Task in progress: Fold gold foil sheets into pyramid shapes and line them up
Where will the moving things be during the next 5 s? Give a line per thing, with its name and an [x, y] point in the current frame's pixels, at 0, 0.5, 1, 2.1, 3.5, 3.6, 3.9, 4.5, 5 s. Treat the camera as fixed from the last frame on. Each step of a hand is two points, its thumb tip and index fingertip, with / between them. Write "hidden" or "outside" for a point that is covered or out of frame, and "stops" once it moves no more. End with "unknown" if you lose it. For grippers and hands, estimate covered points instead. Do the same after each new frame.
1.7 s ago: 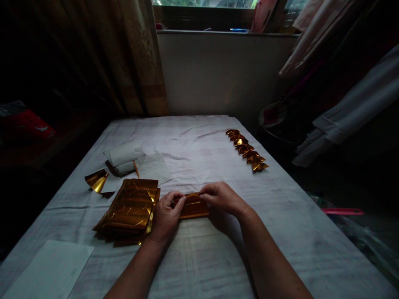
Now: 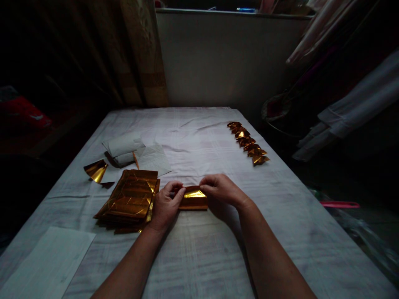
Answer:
left hand: [183, 189]/[183, 188] [181, 189]/[182, 185] [181, 190]/[184, 186] [187, 195]/[187, 193] [187, 196]/[187, 193] [187, 196]/[186, 193] [187, 196]/[186, 192] [190, 198]/[187, 194] [185, 194]/[188, 193]
right hand: [203, 188]/[199, 192] [200, 187]/[196, 190] [199, 186]/[197, 187] [199, 185]/[198, 185] [212, 209]/[211, 208] [207, 201]/[207, 204] [195, 185]/[191, 182] [197, 202]/[205, 178] [194, 228]/[190, 208]

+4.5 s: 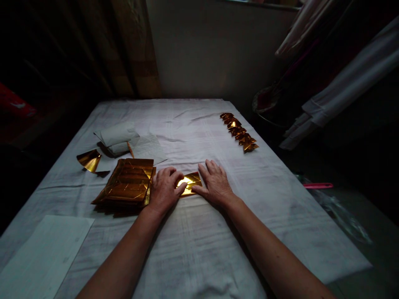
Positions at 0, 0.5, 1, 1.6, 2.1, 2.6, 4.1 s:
left hand: [185, 183]/[182, 180] [180, 180]/[183, 179] [183, 184]/[183, 180] [185, 195]/[183, 181] [174, 200]/[181, 180] [175, 201]/[182, 180] [194, 219]/[195, 194]
right hand: [192, 187]/[199, 165] [189, 209]/[185, 192] [187, 215]/[185, 190] [190, 216]/[188, 193] [188, 218]/[188, 193] [195, 219]/[193, 196] [204, 204]/[203, 184]

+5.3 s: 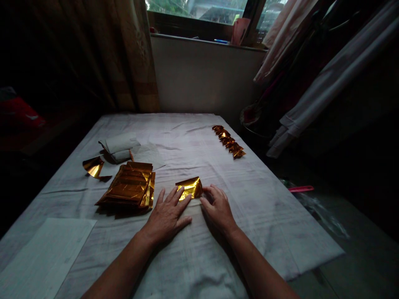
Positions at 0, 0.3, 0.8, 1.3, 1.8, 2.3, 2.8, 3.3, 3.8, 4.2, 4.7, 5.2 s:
gold foil sheet with white backing: [190, 189] [190, 185] [185, 188] [185, 192] [182, 193] [182, 193] [181, 192] stops
left hand: [190, 218]/[191, 196] [189, 218]/[193, 197] [175, 194]/[175, 179] [175, 193]/[172, 180] [169, 191]/[167, 179] [177, 195]/[175, 190] [175, 200]/[171, 204] [174, 197]/[169, 202] [172, 197]/[169, 200] [179, 196]/[170, 199] [179, 195]/[172, 197] [180, 192]/[175, 196]
right hand: [203, 198]/[201, 190] [200, 190]/[198, 188] [197, 189]/[198, 180] [198, 189]/[197, 181] [196, 194]/[192, 192] [192, 200]/[189, 201] [193, 197]/[193, 200] [192, 192]/[197, 196] [191, 193]/[194, 192] [183, 193]/[190, 191] [193, 189]/[196, 190] [194, 189]/[196, 191]

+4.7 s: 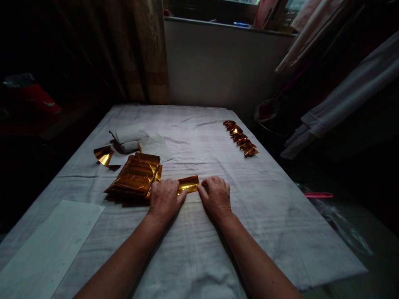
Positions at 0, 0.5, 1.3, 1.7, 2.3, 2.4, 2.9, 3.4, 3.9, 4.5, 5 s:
gold foil sheet with white backing: [188, 184] [189, 184] [187, 186] [188, 186] [194, 178] [195, 176] [202, 184] [201, 188] [199, 189] [202, 185] [201, 184]
left hand: [185, 190]/[177, 191] [185, 187]/[180, 190] [186, 194]/[184, 196] [190, 199]/[190, 194] [201, 195]/[194, 185] [198, 190]/[194, 185] [191, 190]/[196, 188] [194, 197]/[195, 196] [189, 192]/[189, 193] [199, 199]/[203, 186] [202, 202]/[203, 190]
right hand: [200, 185]/[202, 186] [200, 185]/[202, 187] [202, 186]/[199, 182] [204, 188]/[200, 185] [207, 192]/[197, 190] [205, 191]/[196, 190] [216, 182]/[213, 169] [210, 187]/[206, 185] [209, 181]/[207, 181] [208, 180]/[208, 181] [210, 180]/[207, 174]

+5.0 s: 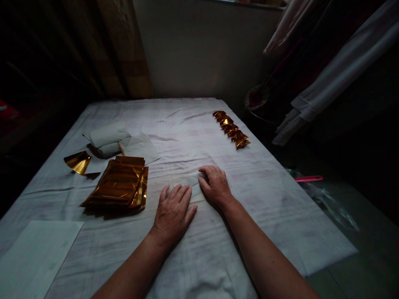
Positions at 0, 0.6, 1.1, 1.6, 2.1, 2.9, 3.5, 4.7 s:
left hand: [193, 204]/[194, 190] [193, 203]/[194, 191] [195, 203]/[195, 189] [182, 208]/[183, 194] [178, 190]/[175, 179] [176, 185]/[168, 167] [191, 208]/[190, 189] [178, 188]/[181, 179]
right hand: [201, 178]/[198, 172] [198, 178]/[201, 170] [201, 176]/[203, 171] [200, 176]/[203, 172] [201, 176]/[199, 173] [198, 180]/[195, 171] [200, 178]/[198, 167] [198, 183]/[196, 184]

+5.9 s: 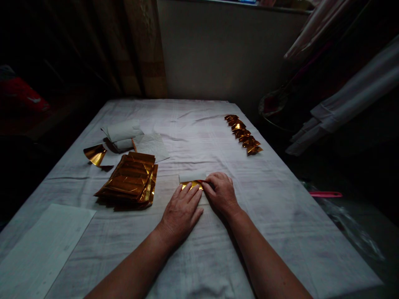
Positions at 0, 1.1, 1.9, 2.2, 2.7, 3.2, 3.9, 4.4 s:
left hand: [201, 208]/[203, 191] [202, 208]/[202, 191] [202, 208]/[201, 189] [201, 209]/[200, 191] [189, 213]/[190, 193] [187, 213]/[189, 192] [186, 211]/[188, 192] [185, 208]/[188, 191]
right hand: [204, 182]/[204, 186] [204, 181]/[204, 183] [203, 183]/[203, 177] [204, 183]/[202, 177] [207, 183]/[201, 176] [190, 202]/[185, 185] [195, 203]/[198, 182] [198, 204]/[201, 184]

